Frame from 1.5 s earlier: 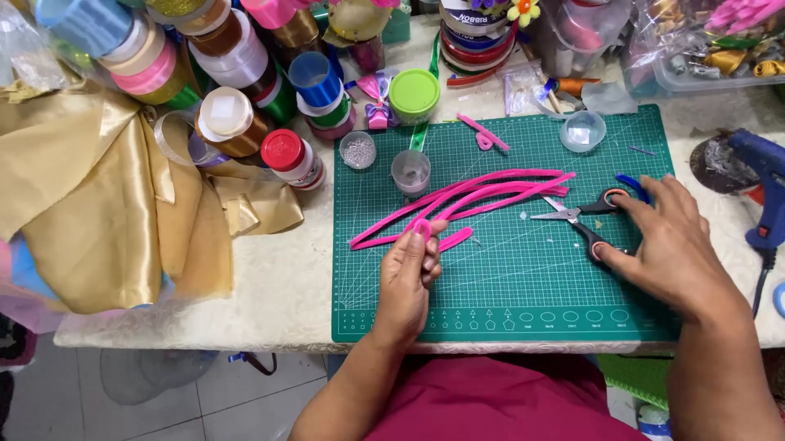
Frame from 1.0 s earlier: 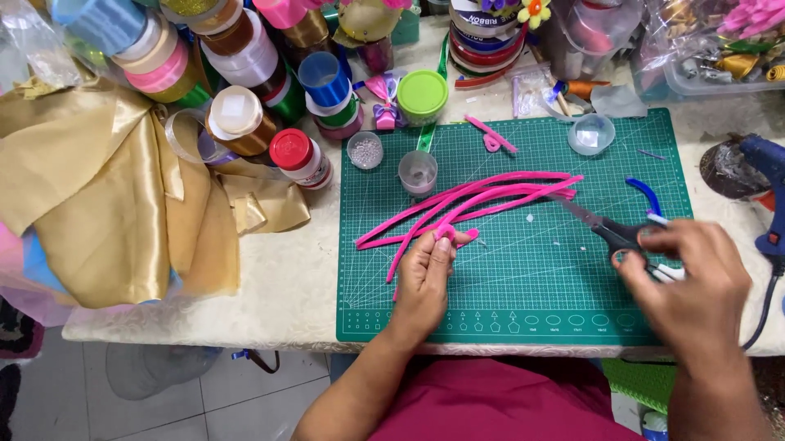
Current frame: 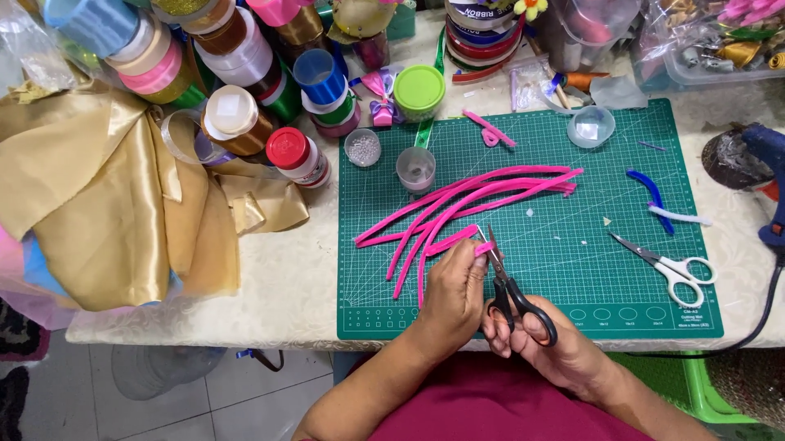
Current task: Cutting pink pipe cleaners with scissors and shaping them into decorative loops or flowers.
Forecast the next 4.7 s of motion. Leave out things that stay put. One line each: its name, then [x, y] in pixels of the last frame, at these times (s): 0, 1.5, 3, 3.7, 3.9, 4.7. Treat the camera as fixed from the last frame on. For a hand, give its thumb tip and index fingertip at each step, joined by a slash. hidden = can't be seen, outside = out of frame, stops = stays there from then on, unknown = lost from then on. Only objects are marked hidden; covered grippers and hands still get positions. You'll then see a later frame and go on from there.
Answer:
black scissors with orange-lined handles: [508, 292] [618, 240] [662, 281] stops
bundle of pink pipe cleaners: [469, 192] [469, 192] [425, 197] [436, 300] [476, 299] [492, 304]
short pink pipe cleaner pieces: [453, 240] [452, 240] [415, 219] [429, 227] [435, 231] [435, 231]
left hand: [482, 256]/[496, 258] [445, 254]/[441, 230] [451, 237]/[458, 214] [443, 251]/[465, 236] [478, 266]/[506, 281] [484, 274]/[511, 292]
right hand: [529, 322]/[503, 340] [632, 274]/[670, 226] [501, 202]/[503, 198] [493, 260]/[483, 227] [502, 232]/[492, 218] [502, 254]/[500, 201]

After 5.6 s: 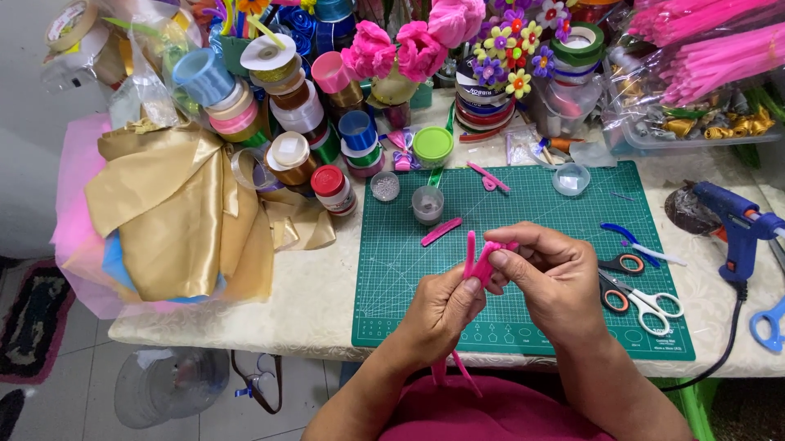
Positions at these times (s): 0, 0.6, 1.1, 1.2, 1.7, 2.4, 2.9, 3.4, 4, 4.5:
bundle of pink pipe cleaners: [478, 272] [475, 270] [474, 270] [474, 270] [475, 270] [474, 267] [466, 254] [458, 251] [453, 256] [440, 257]
left hand: [477, 277]/[497, 290] [471, 278]/[491, 278] [475, 280]/[495, 276] [475, 282]/[495, 279] [476, 282]/[496, 273] [474, 278]/[486, 293] [463, 259]/[469, 257] [448, 254]/[455, 255] [446, 255]/[454, 259] [419, 264]/[438, 255]
right hand: [491, 256]/[488, 238] [488, 257]/[481, 236] [491, 256]/[509, 236] [491, 255]/[505, 239] [489, 258]/[497, 231] [488, 255]/[483, 221] [489, 239]/[480, 236] [484, 232]/[475, 232] [482, 238]/[472, 238] [484, 237]/[480, 233]

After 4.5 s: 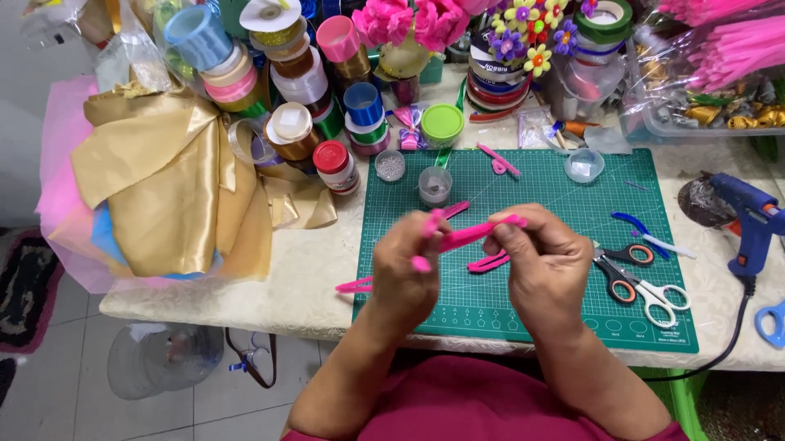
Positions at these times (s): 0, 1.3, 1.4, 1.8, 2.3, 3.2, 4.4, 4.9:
bundle of pink pipe cleaners: [451, 243] [503, 264] [508, 264] [515, 282] [519, 301] [491, 251] [398, 204] [400, 218]
left hand: [431, 250]/[449, 241] [501, 271]/[496, 286] [497, 268]/[505, 291] [510, 287]/[513, 295] [517, 307]/[504, 312] [469, 260]/[455, 288] [366, 155]/[369, 179] [371, 152]/[373, 176]
right hand: [498, 223]/[494, 219] [519, 260]/[519, 256] [521, 264]/[517, 251] [563, 272]/[520, 270] [554, 298]/[530, 294] [601, 215]/[592, 210] [454, 246]/[453, 251] [446, 258]/[447, 262]

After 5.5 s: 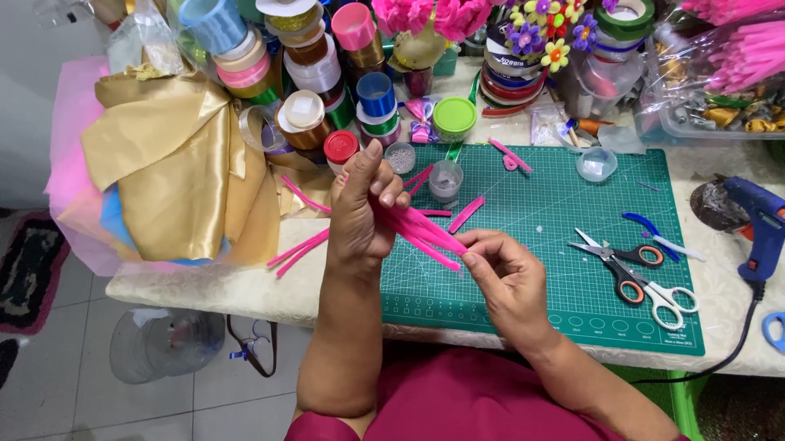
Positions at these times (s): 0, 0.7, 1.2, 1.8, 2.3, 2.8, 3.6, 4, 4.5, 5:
black scissors with orange-lined handles: [617, 261] [617, 261] [617, 261] [617, 261] [617, 261] [617, 261] [617, 261] [617, 261] [615, 256] [626, 241]
bundle of pink pipe cleaners: [410, 223] [406, 215] [409, 217] [417, 213] [417, 188] [412, 185] [450, 223] [493, 265] [465, 265] [456, 242]
left hand: [375, 141]/[373, 178] [386, 141]/[380, 174] [393, 139]/[377, 176] [417, 155]/[405, 181] [445, 182]/[462, 196] [433, 175]/[449, 190] [405, 205]/[479, 235] [480, 249]/[493, 296] [444, 235]/[474, 280] [431, 225]/[473, 265]
right hand: [467, 253]/[465, 259] [456, 249]/[457, 253] [452, 252]/[453, 255] [456, 249]/[462, 254] [461, 249]/[464, 248] [464, 253]/[459, 243] [478, 247]/[481, 216] [501, 258]/[501, 248] [623, 284]/[644, 251] [635, 257]/[652, 244]

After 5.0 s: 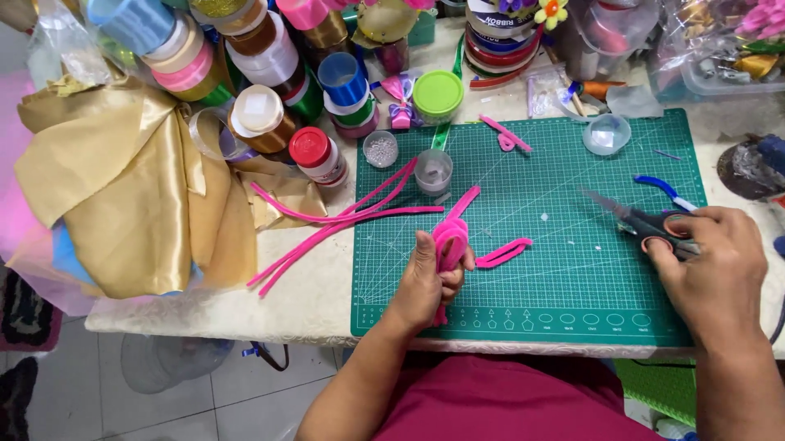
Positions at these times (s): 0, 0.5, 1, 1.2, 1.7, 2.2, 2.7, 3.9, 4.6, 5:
black scissors with orange-lined handles: [644, 225] [525, 311] [520, 306] [517, 304] [530, 299] [535, 297] [538, 304] [530, 309] [537, 304] [571, 302]
bundle of pink pipe cleaners: [449, 250] [473, 249] [483, 249] [494, 255] [496, 262] [498, 264] [495, 266] [489, 265] [500, 278] [491, 268]
left hand: [417, 234]/[470, 272] [448, 243]/[501, 239] [456, 242]/[498, 270] [475, 251]/[524, 242] [476, 258]/[523, 247] [480, 262]/[511, 282] [474, 263]/[502, 285] [475, 285]/[484, 276] [495, 298]/[500, 287] [477, 290]/[491, 280]
right hand: [654, 240]/[674, 225] [520, 356]/[501, 334] [516, 351]/[499, 329] [518, 349]/[496, 325] [550, 340]/[527, 336] [578, 340]/[527, 337] [577, 346]/[539, 341] [553, 354]/[534, 352] [582, 347]/[514, 339] [597, 341]/[571, 340]

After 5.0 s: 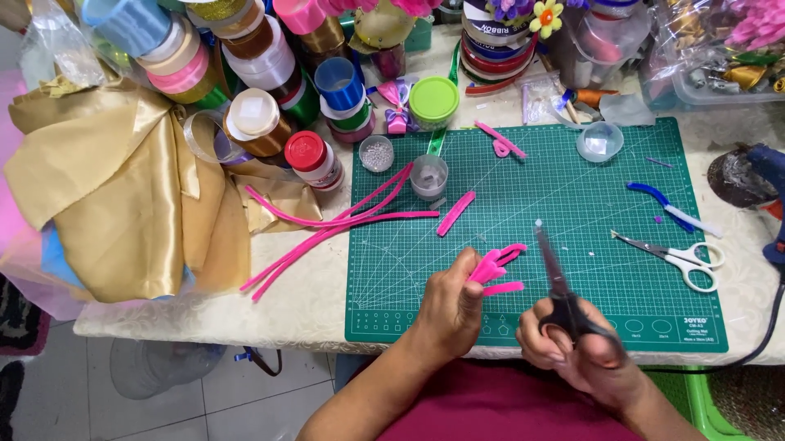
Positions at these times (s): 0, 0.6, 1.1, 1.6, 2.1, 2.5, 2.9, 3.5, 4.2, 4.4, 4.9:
black scissors with orange-lined handles: [565, 306] [524, 313] [528, 303] [529, 306] [536, 306] [539, 301] [541, 296] [604, 254] stops
bundle of pink pipe cleaners: [487, 272] [481, 271] [492, 287] [493, 289] [492, 290] [491, 288] [495, 283] [446, 271] [476, 253] [479, 249] [464, 254]
white-handled scissors: [678, 257] [678, 257] [678, 257] [678, 257] [678, 257] [678, 257] [678, 257] [657, 239] [675, 260] stops
left hand: [473, 294]/[486, 285] [456, 294]/[480, 288] [481, 315]/[510, 279] [485, 314]/[507, 300] [479, 311]/[497, 302] [477, 310]/[490, 300] [476, 302]/[496, 298] [408, 223]/[463, 255] [479, 270]/[500, 243] [480, 272]/[500, 249] [456, 238]/[472, 252]
right hand: [592, 345]/[566, 344] [564, 347]/[509, 346] [564, 340]/[516, 345] [561, 343]/[510, 338] [575, 342]/[532, 343] [581, 329]/[545, 352] [580, 322]/[551, 352] [612, 287]/[643, 248] [492, 244]/[486, 225] [487, 250]/[477, 238] [503, 233]/[499, 234]

